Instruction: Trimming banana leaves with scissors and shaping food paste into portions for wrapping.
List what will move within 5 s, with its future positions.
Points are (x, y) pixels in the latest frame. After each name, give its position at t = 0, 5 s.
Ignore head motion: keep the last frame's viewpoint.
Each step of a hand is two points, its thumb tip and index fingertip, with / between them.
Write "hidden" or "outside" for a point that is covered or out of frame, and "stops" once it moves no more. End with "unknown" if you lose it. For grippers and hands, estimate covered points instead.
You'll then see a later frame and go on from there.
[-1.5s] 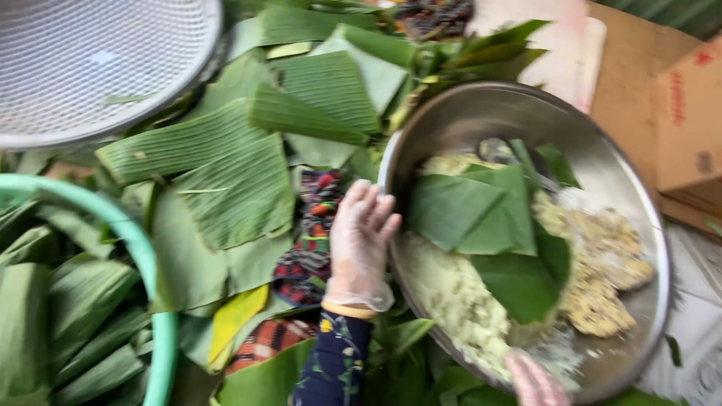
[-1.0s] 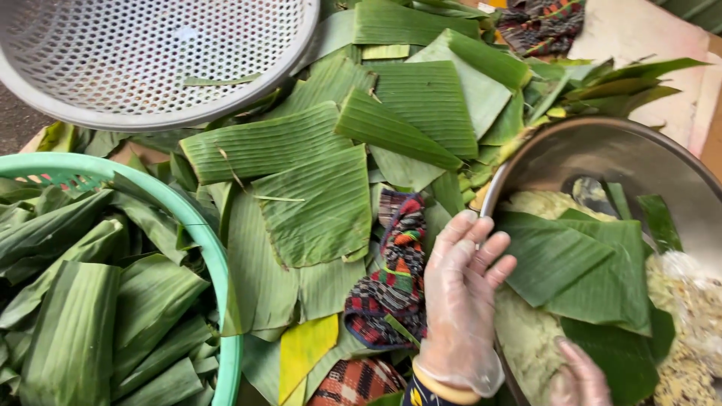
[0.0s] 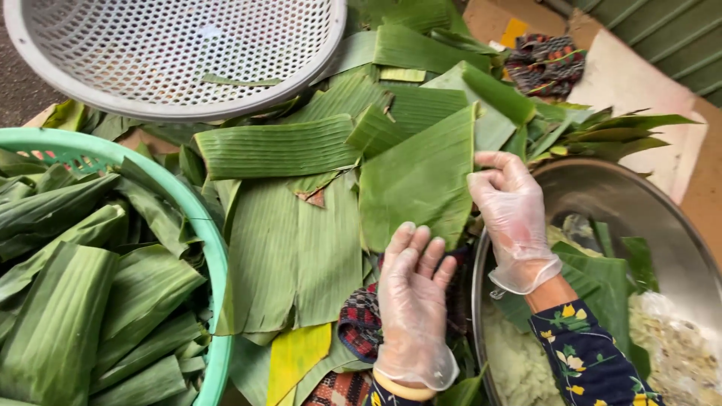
square banana leaf piece: (417, 180) (540, 404)
left hand: (416, 250)/(407, 228) (518, 354)/(540, 336)
right hand: (474, 179)/(474, 160) outside

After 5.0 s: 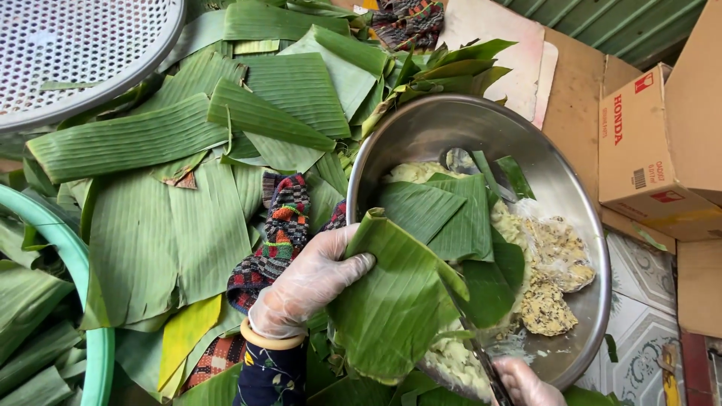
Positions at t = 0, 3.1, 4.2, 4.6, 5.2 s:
square banana leaf piece: (395, 295) (175, 212) (323, 239) (455, 216) (455, 216)
left hand: (372, 261)/(392, 242) (144, 224)/(103, 209) (307, 197)/(313, 179) (284, 188)/(285, 178) (305, 197)/(308, 184)
right hand: outside/(484, 361) (342, 338)/(335, 341) (316, 216)/(321, 149) (457, 204)/(480, 154) (290, 158)/(283, 96)

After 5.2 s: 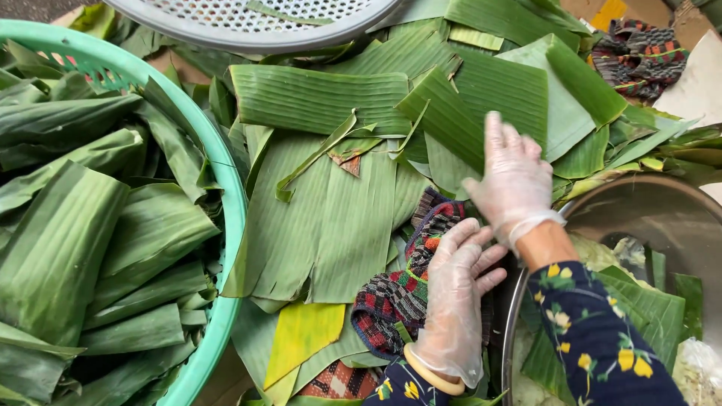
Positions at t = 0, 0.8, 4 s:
folded banana leaf piece: (444, 118) (534, 279) (494, 373)
left hand: (479, 244)/(476, 223) (518, 291)/(570, 269) (535, 371)/(538, 359)
right hand: (464, 181)/(494, 112) (560, 372)/(585, 334) outside

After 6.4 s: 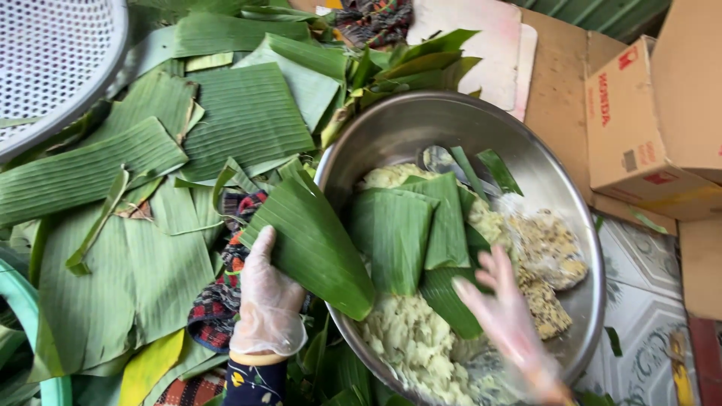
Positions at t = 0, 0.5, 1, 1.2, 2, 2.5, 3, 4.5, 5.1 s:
square banana leaf piece: (399, 239) (414, 144) (406, 230) (411, 207) stops
folded banana leaf piece: (312, 242) (318, 248) (419, 167) (391, 168) stops
dark rounded banana leaf piece: (451, 302) (451, 302) (451, 302) (454, 295) (467, 263) stops
dark narrow banana leaf piece: (476, 245) (476, 245) (476, 245) (468, 245) (439, 248) (455, 166) stops
left hand: (269, 226)/(280, 218) (284, 219)/(296, 215) (295, 219)/(313, 199) (296, 220)/(313, 200) (294, 220)/(309, 201) (292, 221)/(307, 200) (289, 222)/(305, 203) (291, 220)/(306, 201) (326, 228)/(347, 205)
right hand: (460, 287)/(499, 244) (441, 165)/(464, 117) (430, 184)/(468, 142) (442, 264)/(455, 220) (470, 259)/(462, 227) (379, 318)/(372, 301) (413, 339)/(414, 344) (392, 369)/(395, 367) (413, 358)/(391, 335)

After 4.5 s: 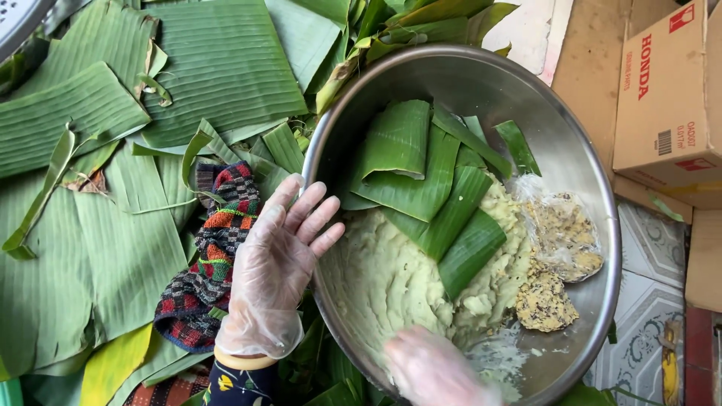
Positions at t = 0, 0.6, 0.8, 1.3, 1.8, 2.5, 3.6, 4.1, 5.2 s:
pale green dough portion: hidden hidden (419, 370) (385, 280) (383, 262) (379, 269) (375, 256) (375, 258) (381, 265)
left hand: (279, 206)/(298, 180) (322, 223)/(347, 190) (346, 229)/(362, 201) (394, 246)/(409, 233) (380, 257)/(386, 232) (379, 244)/(384, 220) (390, 249)/(382, 219) (391, 250)/(385, 221) (359, 229)/(392, 222)
right hand: (387, 362)/(390, 359) (412, 358)/(389, 330) (395, 369)/(394, 367) (372, 280)/(370, 281) (379, 341)/(373, 336) (376, 301)/(389, 248) (539, 301)/(531, 284) (543, 300)/(532, 281) (394, 267)/(387, 251)

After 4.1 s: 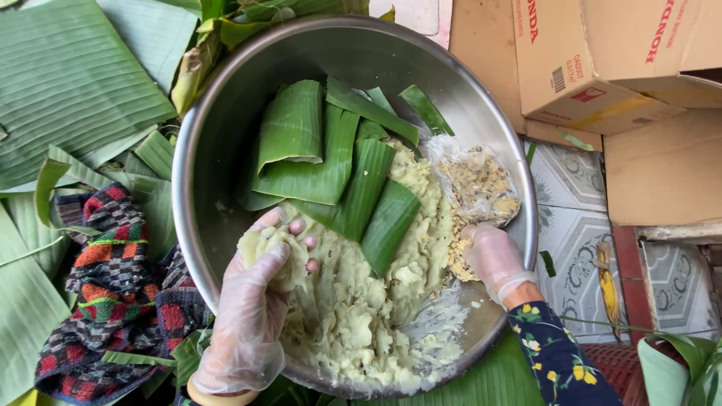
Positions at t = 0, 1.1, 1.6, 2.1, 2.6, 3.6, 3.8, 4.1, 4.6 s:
pale green dough portion: (274, 256) (281, 262) (269, 244) (278, 270) (283, 256) (317, 305) (331, 322) (365, 304) (403, 333)
left hand: (286, 244)/(280, 215) (246, 231)/(285, 215) (265, 248)/(279, 206) (239, 246)/(266, 213) (263, 237)/(278, 216) (267, 248)/(317, 225) (313, 262)/(338, 238) (386, 325)/(368, 267) (405, 348)/(388, 288)
right hand: (473, 252)/(461, 237) (296, 260)/(286, 245) (288, 262)/(265, 226) (297, 289)/(295, 230) (294, 293)/(286, 251) (342, 280)/(321, 265) (347, 306)/(340, 272) (385, 328)/(385, 278) (411, 330)/(423, 280)

